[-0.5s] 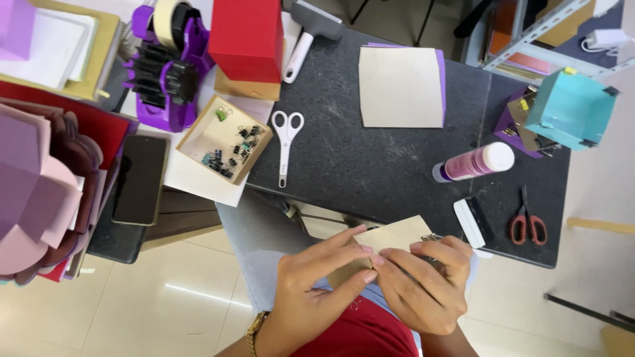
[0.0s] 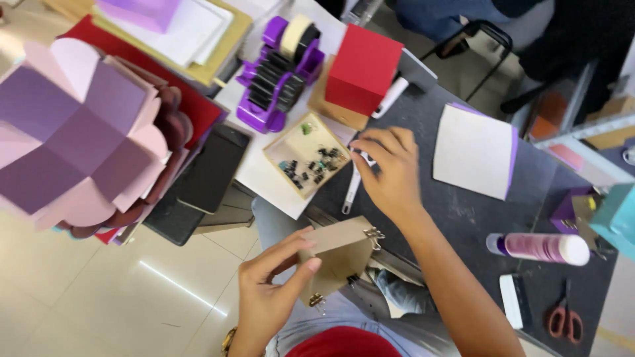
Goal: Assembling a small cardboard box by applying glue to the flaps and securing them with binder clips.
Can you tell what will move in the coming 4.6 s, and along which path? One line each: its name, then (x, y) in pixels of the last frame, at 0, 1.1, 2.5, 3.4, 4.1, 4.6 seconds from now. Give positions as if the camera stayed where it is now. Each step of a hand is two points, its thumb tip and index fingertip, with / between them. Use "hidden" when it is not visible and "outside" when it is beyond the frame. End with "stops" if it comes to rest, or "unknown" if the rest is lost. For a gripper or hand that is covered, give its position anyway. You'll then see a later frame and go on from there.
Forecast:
small beige cardboard box: (335, 258) (349, 259) (412, 281) (455, 258) outside outside
green binder clip: (307, 128) (379, 241) (399, 270) hidden outside hidden
left hand: (319, 263)/(317, 244) (328, 256)/(325, 234) (395, 280)/(392, 259) (480, 331)/(505, 333) (455, 294)/(467, 264) (398, 266)/(397, 236)
right hand: (355, 153)/(355, 147) (393, 264)/(405, 248) (405, 298)/(429, 300) (492, 304)/(449, 271) outside outside

